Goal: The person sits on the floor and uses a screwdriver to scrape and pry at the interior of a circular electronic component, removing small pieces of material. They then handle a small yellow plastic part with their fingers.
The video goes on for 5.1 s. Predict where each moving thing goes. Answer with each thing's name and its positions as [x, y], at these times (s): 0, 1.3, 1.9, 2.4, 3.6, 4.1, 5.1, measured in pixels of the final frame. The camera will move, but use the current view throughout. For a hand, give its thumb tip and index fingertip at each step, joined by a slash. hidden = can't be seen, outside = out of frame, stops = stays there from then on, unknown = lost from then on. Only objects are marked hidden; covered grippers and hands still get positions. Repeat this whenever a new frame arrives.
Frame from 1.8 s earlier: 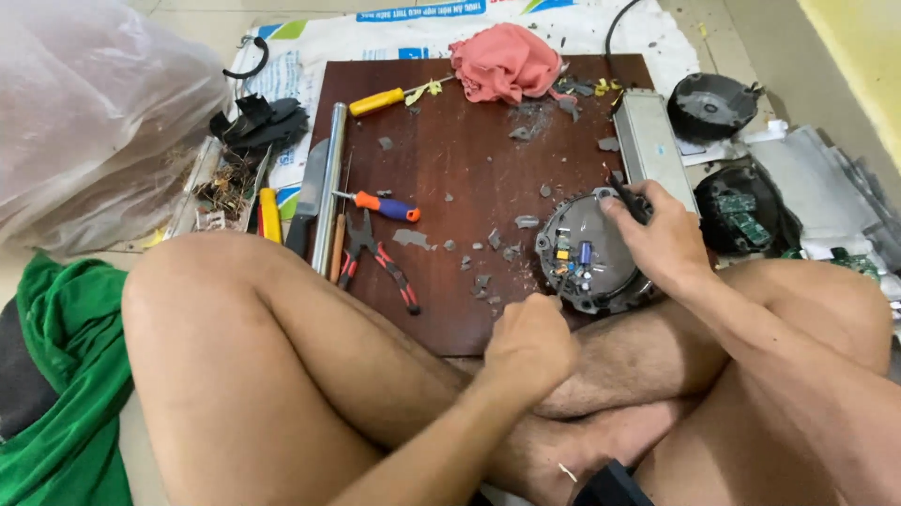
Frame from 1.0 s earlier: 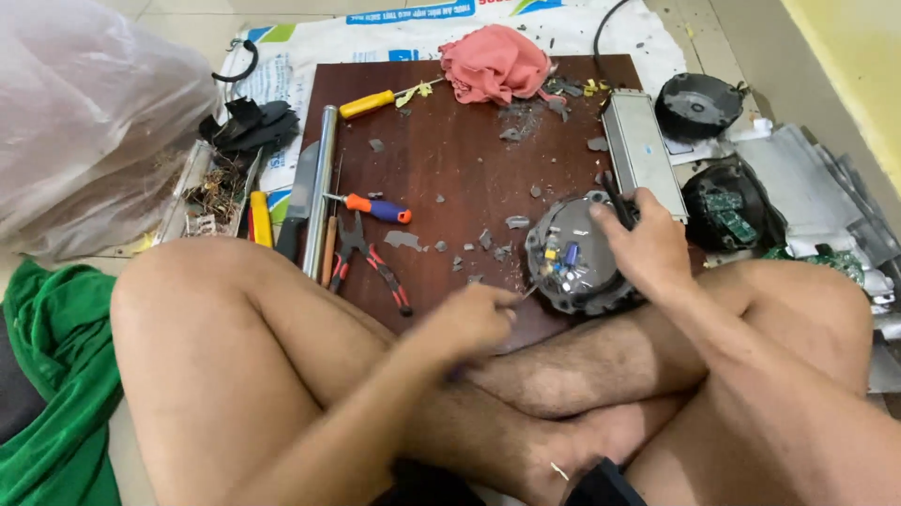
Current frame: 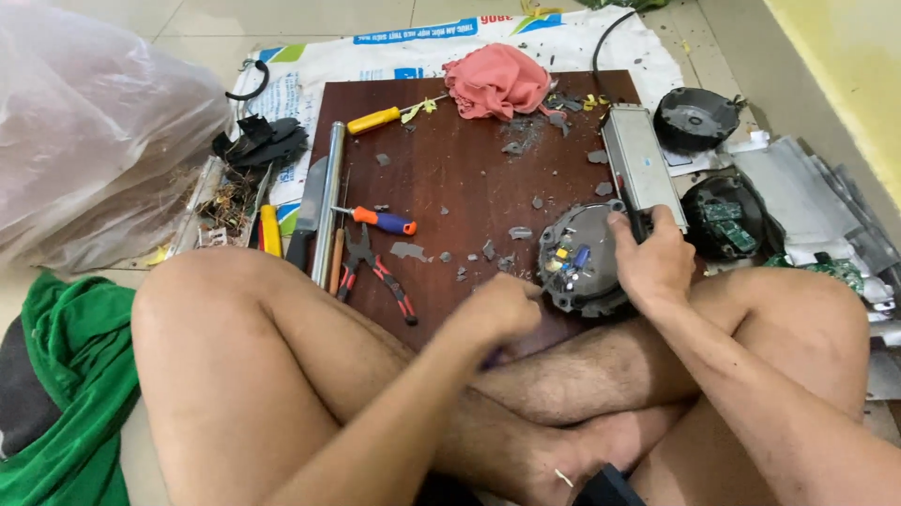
long screwdriver with dark blue handle: [518, 320] [431, 276] [472, 267] stops
thin knife with wooden handle: [339, 232] [339, 232] [329, 227] [334, 222] [557, 281] [546, 275] [494, 267]
small yellow-wrapped electronic part: [553, 266] hidden hidden [537, 238] [556, 280] [552, 285] [557, 295]
left hand: [533, 317]/[544, 306] [451, 298]/[451, 277] [347, 231]/[344, 238] [341, 233]/[336, 240] [542, 297]/[549, 279] [529, 287]/[535, 279] [485, 272]/[488, 273]
right hand: [615, 215]/[637, 223] [541, 259]/[541, 245] [553, 254]/[552, 245] [560, 231]/[540, 231] [572, 276]/[558, 272] [560, 281]/[542, 277] [557, 295]/[540, 280]

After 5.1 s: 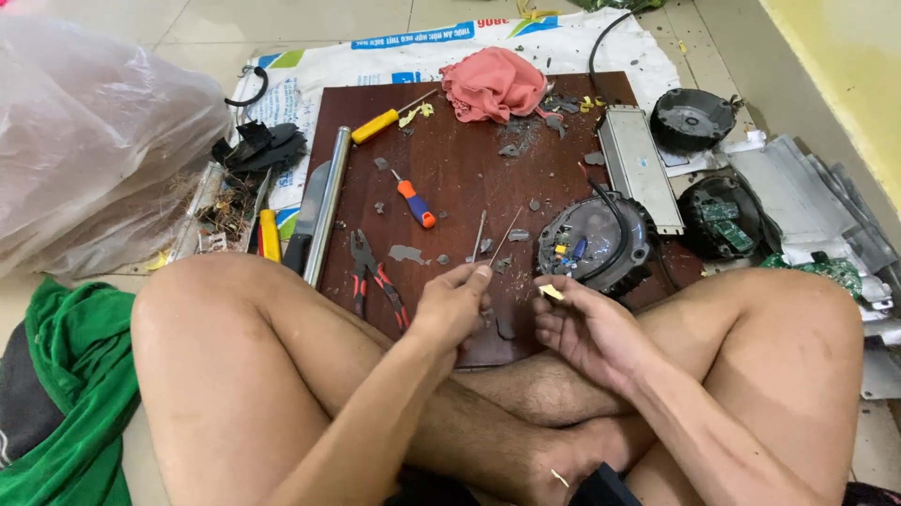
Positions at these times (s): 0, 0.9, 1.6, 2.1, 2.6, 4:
thin knife with wooden handle: [489, 266] [534, 282] [493, 264] [485, 250] [467, 246] [466, 245]
small yellow-wrapped electronic part: [549, 292] [538, 291] [536, 288] [531, 285] [537, 287] [538, 285]
scrap of yellow tape: hidden hidden [509, 278] [496, 260] [476, 255] [474, 252]
left hand: [483, 272]/[487, 273] [525, 293]/[529, 286] [484, 272]/[491, 270] [487, 259]/[478, 256] [464, 253]/[462, 246] [464, 253]/[471, 257]

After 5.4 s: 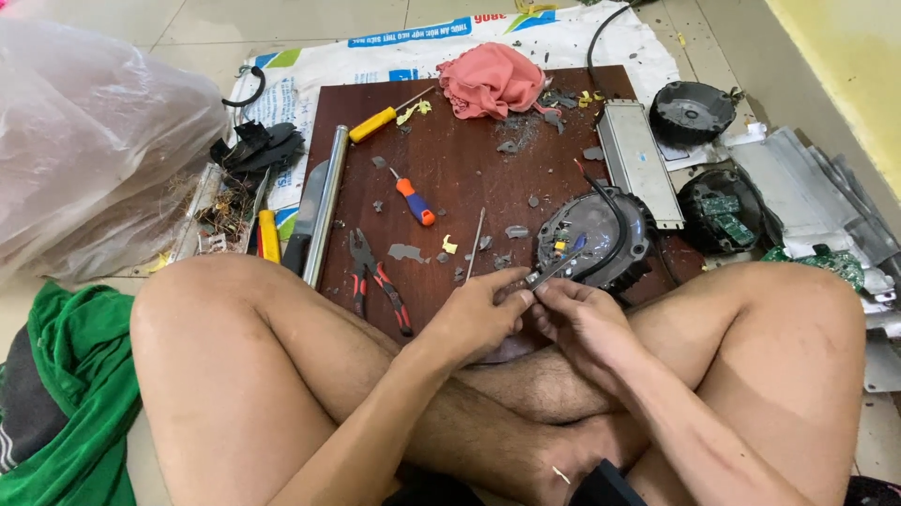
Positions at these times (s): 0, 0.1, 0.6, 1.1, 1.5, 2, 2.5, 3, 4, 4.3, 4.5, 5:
thin knife with wooden handle: [532, 282] [532, 284] [531, 280] [541, 273] [544, 270] [547, 275] [546, 276] [551, 276] [541, 281] [534, 285] [517, 277] [540, 292]
small yellow-wrapped electronic part: [534, 280] [533, 281] [535, 280] [544, 277] [548, 277] [554, 274] [552, 274] [556, 277] [548, 280] [544, 284] stops
left hand: [526, 302]/[528, 281] [526, 302]/[525, 281] [530, 292]/[529, 279] [539, 279]/[533, 268] [541, 283]/[535, 270] [546, 284]/[536, 274] [545, 288]/[535, 267] [546, 285]/[542, 270] [532, 294]/[534, 279] [527, 293]/[534, 279] [511, 287]/[517, 278] [534, 300]/[535, 279]
right hand: [539, 288]/[532, 287] [539, 292]/[533, 291] [535, 284]/[529, 288] [547, 276]/[536, 276] [547, 275]/[538, 275] [561, 268]/[556, 266] [556, 270]/[552, 272] [554, 277]/[552, 280] [553, 278]/[549, 270] [547, 286]/[544, 272] stops

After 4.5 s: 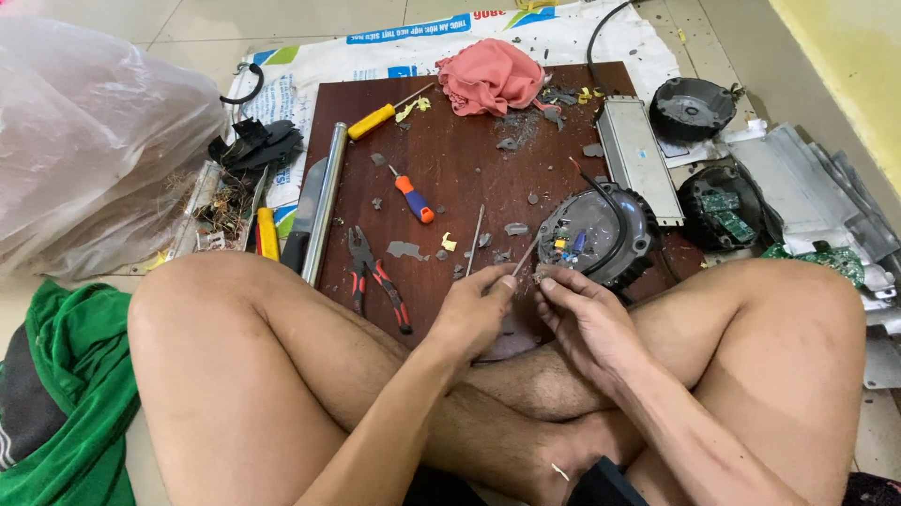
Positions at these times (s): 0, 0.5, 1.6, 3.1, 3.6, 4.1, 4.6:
thin knife with wooden handle: [514, 274] [537, 289] [536, 286] [536, 282] [532, 279] [534, 283] [525, 273]
left hand: [508, 284]/[514, 275] [531, 297]/[532, 276] [531, 297]/[527, 279] [529, 292]/[532, 278] [522, 289]/[521, 272] [530, 294]/[532, 278] [519, 283]/[521, 271]

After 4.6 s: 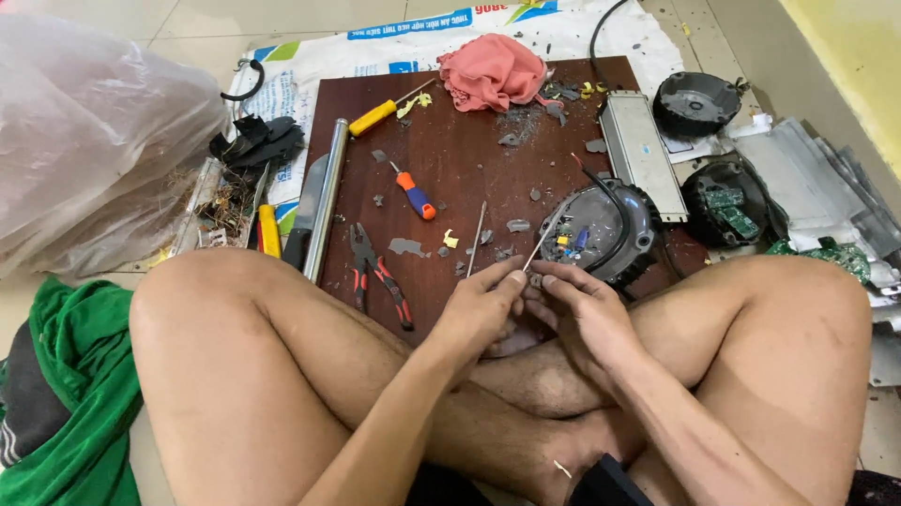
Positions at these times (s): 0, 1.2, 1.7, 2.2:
thin knife with wooden handle: [524, 268] [536, 280] [443, 236] [429, 247]
small yellow-wrapped electronic part: [536, 280] [543, 273] [536, 269] [511, 292]
left hand: [517, 279]/[519, 267] [529, 296]/[531, 274] [453, 246]/[447, 250] [419, 271]/[424, 249]
right hand: [542, 279]/[532, 265] [547, 271]/[541, 262] [550, 273]/[541, 257] [517, 289]/[505, 286]

